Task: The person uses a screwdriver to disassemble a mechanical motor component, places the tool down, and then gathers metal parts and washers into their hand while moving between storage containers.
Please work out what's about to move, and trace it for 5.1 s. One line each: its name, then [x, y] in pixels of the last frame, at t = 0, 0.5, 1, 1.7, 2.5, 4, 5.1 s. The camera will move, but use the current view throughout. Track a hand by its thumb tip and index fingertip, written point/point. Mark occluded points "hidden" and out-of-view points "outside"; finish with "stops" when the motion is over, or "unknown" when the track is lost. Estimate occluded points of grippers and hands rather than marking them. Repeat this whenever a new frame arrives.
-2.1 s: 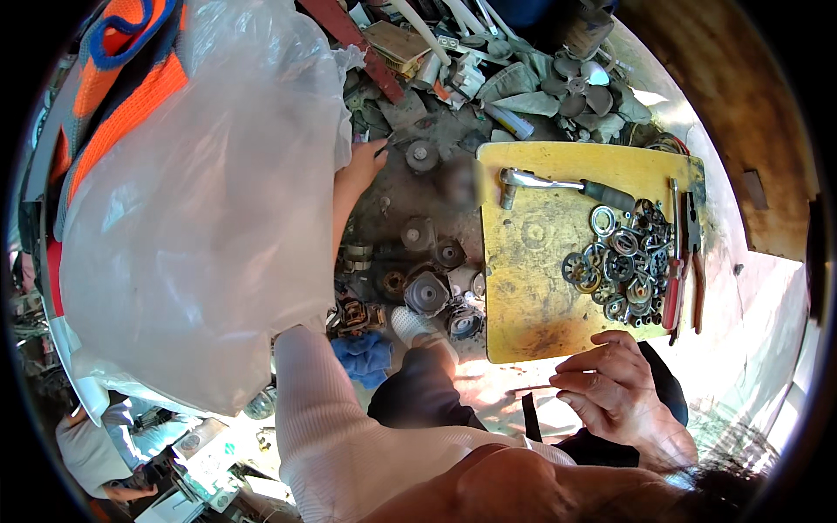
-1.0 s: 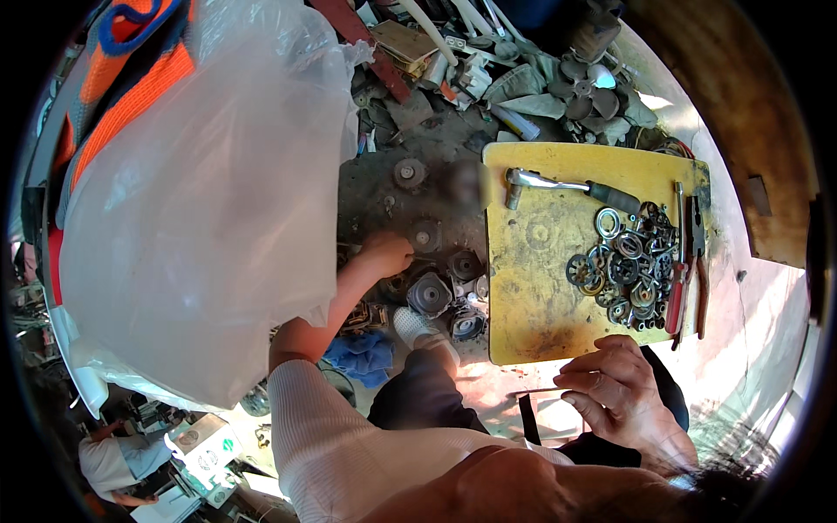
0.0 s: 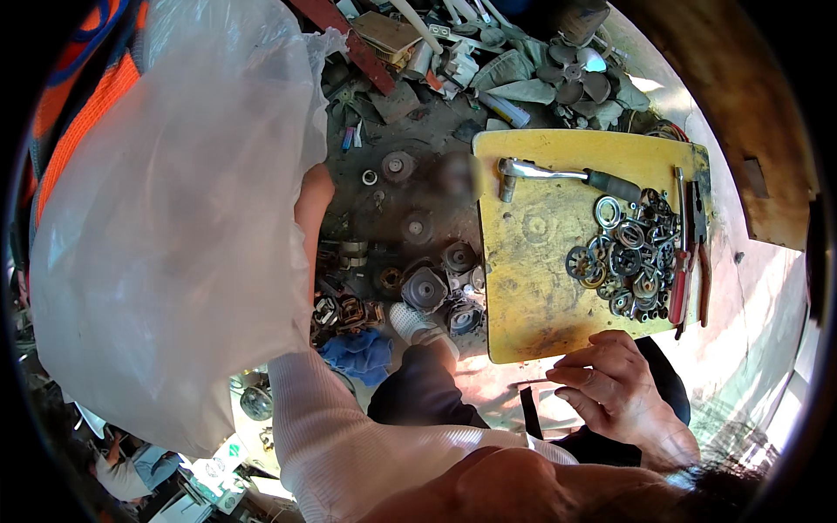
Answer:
dark-handled screwdriver: [349, 157] [348, 180] [448, 351] [493, 368] [512, 421] [447, 339] hidden
small metal motor with bracket: hidden hidden hidden hidden [304, 369] [461, 378] hidden
left hand: [328, 180]/[318, 178] [340, 196]/[345, 189] [443, 376]/[464, 356] [365, 222]/[350, 201] [335, 357]/[278, 374] [443, 338]/[469, 346] [325, 194]/[318, 185]
right hand: [561, 396]/[557, 376] [559, 397]/[555, 375] [519, 421]/[479, 395] [505, 423]/[492, 394] [524, 437]/[510, 411] [502, 440]/[473, 417] [581, 390]/[580, 357]

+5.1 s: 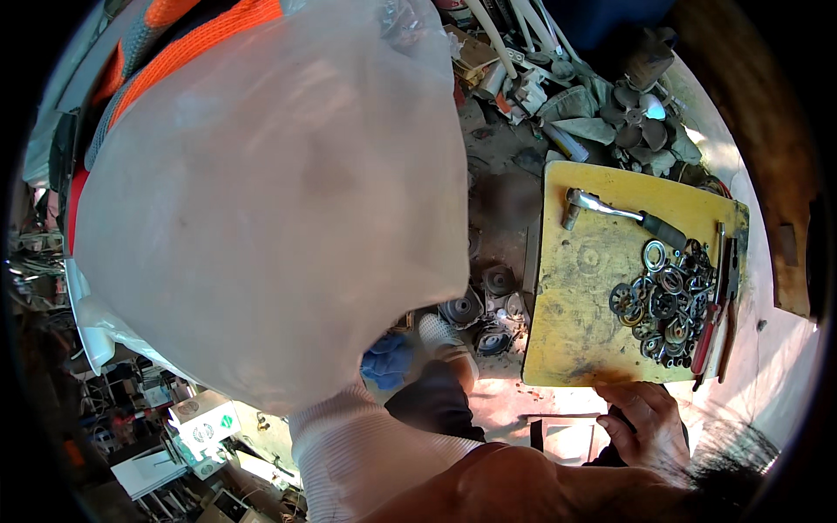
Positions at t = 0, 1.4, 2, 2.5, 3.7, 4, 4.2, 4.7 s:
left hand: [388, 187]/[382, 177] [335, 170]/[324, 158] [344, 167]/[338, 156] [345, 178]/[341, 168] [328, 190]/[323, 181] [351, 240]/[353, 227] [327, 220]/[323, 209] [338, 186]/[332, 178]
right hand: [602, 426]/[609, 393] [582, 417]/[584, 385] [580, 417]/[584, 388] [588, 423]/[590, 396] [567, 408]/[566, 381] unknown

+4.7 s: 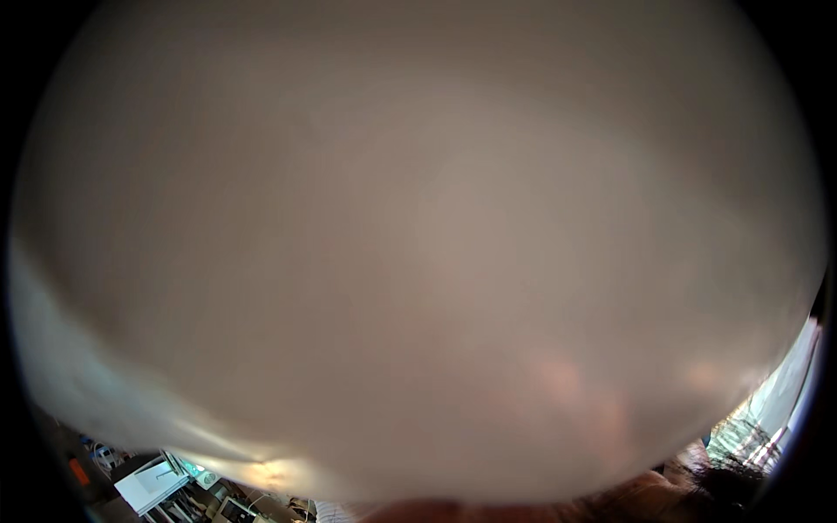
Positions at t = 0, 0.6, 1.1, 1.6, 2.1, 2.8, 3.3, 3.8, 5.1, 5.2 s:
dark-handled screwdriver: hidden hidden hidden [408, 279] [428, 262] [455, 239] [380, 240] [320, 242] hidden hidden
left hand: [333, 180]/[325, 172] [323, 241]/[316, 233] [316, 210]/[306, 208] [397, 297]/[398, 276] [312, 220]/[302, 217] [454, 251]/[445, 234] [332, 211]/[323, 214] [334, 246]/[327, 239] [311, 243]/[301, 247] [304, 243]/[296, 249]
right hand: [610, 392]/[609, 367] [623, 390]/[618, 367] [618, 394]/[616, 371] [621, 386]/[616, 365] [624, 386]/[623, 368] [629, 395]/[622, 371] [620, 401]/[617, 382] [633, 397]/[625, 377] [626, 398]/[625, 377] [632, 393]/[623, 370]

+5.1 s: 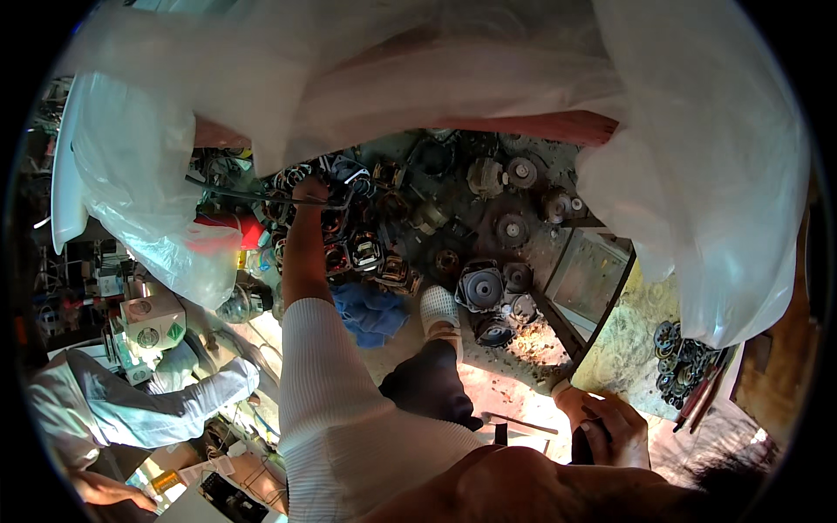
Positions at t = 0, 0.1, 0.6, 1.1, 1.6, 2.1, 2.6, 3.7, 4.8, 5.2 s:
dark-handled screwdriver: hidden hidden hidden [330, 199] [332, 203] [314, 213] [362, 196] hidden hidden hidden
left hand: [328, 185]/[317, 185] [321, 183]/[311, 186] [314, 198]/[310, 198] [336, 203]/[330, 197] [341, 201]/[328, 190] [319, 210]/[312, 208] [365, 199]/[354, 188] [305, 204]/[295, 204] [342, 160]/[332, 158] [320, 189]/[316, 182]
right hand: [584, 425]/[589, 405] [589, 423]/[588, 399] [590, 412]/[590, 393] [590, 423]/[588, 400] [585, 415]/[584, 395] [586, 419]/[584, 395] [582, 419]/[581, 394] [581, 412]/[582, 399] stops

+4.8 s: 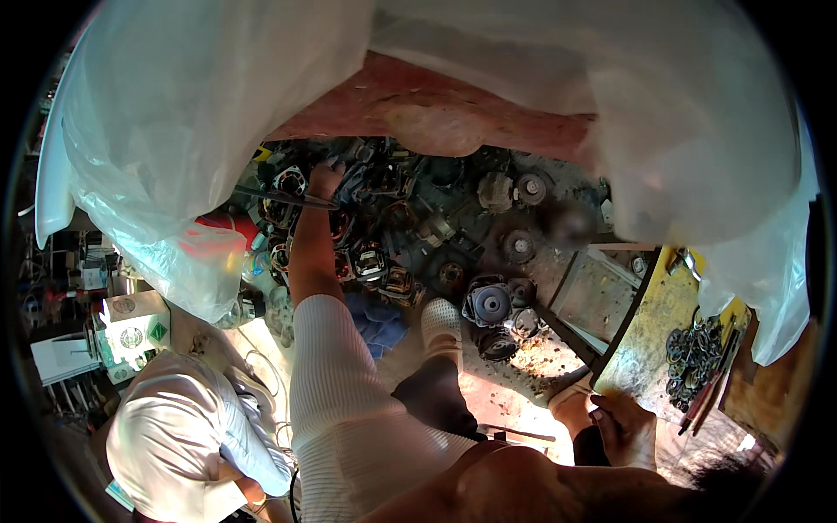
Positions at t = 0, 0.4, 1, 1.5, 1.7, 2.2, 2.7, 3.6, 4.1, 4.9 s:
dark-handled screwdriver: hidden hidden hidden hidden hidden [401, 176] [496, 281] [543, 394] [588, 403] [783, 396]
small metal motor with bracket: [494, 191] [494, 191] [494, 191] [494, 191] [494, 191] [494, 191] [494, 191] [494, 191] [494, 191] [599, 250]
left hand: [345, 163]/[335, 160] [323, 191]/[319, 184] [359, 148]/[347, 145] [345, 143]/[332, 143] [327, 161]/[315, 164] [416, 190]/[412, 167] [495, 258]/[513, 260] [520, 269]/[501, 241] [538, 225]/[503, 220] [599, 282]/[571, 248]
right hand: [598, 414]/[597, 404] [597, 419]/[598, 404] [587, 424]/[591, 403] [577, 411]/[579, 386] [580, 414]/[584, 392] [571, 419]/[575, 398] [551, 429]/[555, 401] [550, 440]/[546, 429] [591, 462]/[580, 449] [764, 427]/[763, 410]

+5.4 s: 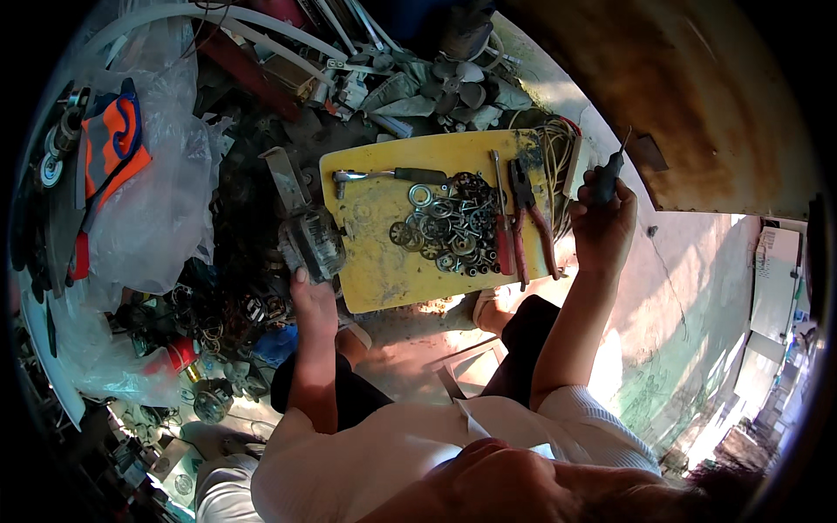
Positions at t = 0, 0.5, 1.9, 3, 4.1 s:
dark-handled screwdriver: [613, 165] [609, 105] [448, 316] [452, 389] [446, 368]
small metal motor with bracket: [311, 241] [293, 258] [324, 289] [383, 346] [393, 333]
left hand: [296, 270]/[300, 234] [276, 288]/[287, 245] [309, 323]/[314, 289] [356, 349]/[379, 323] [373, 323]/[389, 311]
right hand: [621, 184]/[602, 170] [618, 121]/[596, 107] [483, 359]/[464, 333] [464, 401]/[450, 380] [456, 382]/[443, 359]

